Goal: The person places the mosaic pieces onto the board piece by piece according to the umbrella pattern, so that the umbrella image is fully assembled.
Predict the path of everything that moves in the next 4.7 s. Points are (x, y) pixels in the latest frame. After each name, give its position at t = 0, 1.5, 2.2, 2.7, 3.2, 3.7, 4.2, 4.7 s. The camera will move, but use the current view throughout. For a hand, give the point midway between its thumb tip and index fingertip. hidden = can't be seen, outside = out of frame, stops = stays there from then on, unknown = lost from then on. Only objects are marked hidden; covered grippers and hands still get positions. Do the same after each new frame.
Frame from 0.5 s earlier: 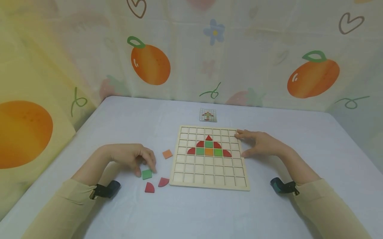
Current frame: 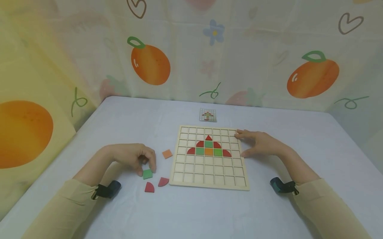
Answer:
green square tile: (147, 174) (149, 172) (158, 162) (179, 157) (199, 154) (210, 159) stops
left hand: (146, 174) (145, 172) (153, 160) (174, 154) (196, 150) (206, 156) stops

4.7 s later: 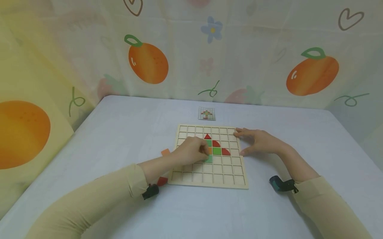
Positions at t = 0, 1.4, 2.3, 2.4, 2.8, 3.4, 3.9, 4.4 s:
left hand: (205, 157) (165, 140) (164, 151) (164, 152) (163, 152) (163, 151) (163, 149) (168, 148)

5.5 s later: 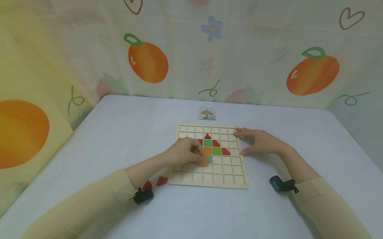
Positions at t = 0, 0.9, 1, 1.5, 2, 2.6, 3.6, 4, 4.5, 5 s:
orange square tile: (204, 161) (209, 168) stops
left hand: (201, 160) (204, 165) (204, 165) (203, 165) (201, 161) (185, 159) (160, 175) (158, 179) (158, 180) (156, 175)

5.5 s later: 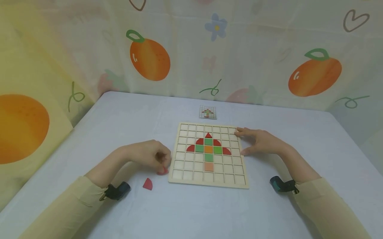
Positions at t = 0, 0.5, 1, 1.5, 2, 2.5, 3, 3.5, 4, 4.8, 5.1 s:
red quarter-circle tile: (163, 171) (174, 164) (196, 168) (210, 171) (209, 176) stops
left hand: (160, 169) (172, 164) (194, 167) (207, 168) (206, 173) (203, 173) (203, 173) (203, 173) (199, 169) (164, 166) (154, 175)

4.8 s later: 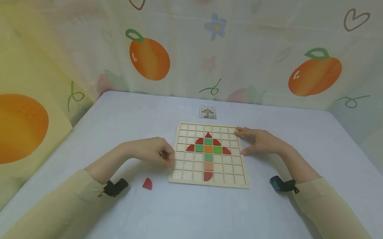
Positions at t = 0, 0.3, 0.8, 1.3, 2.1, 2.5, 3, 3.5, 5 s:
red quarter-circle tile: (147, 184) (147, 184) (147, 184) (148, 184) (149, 183) (148, 181) (154, 175) (180, 155) (199, 171)
left hand: (164, 166) (153, 175) (148, 182) (148, 185) (146, 184) (143, 179) (150, 177) (177, 159) (193, 168)

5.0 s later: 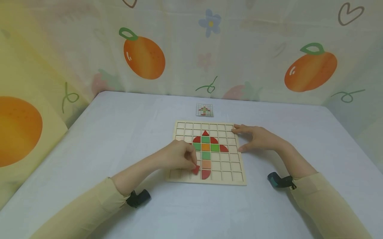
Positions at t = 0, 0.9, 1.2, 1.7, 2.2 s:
left hand: (191, 166) (193, 173) stops

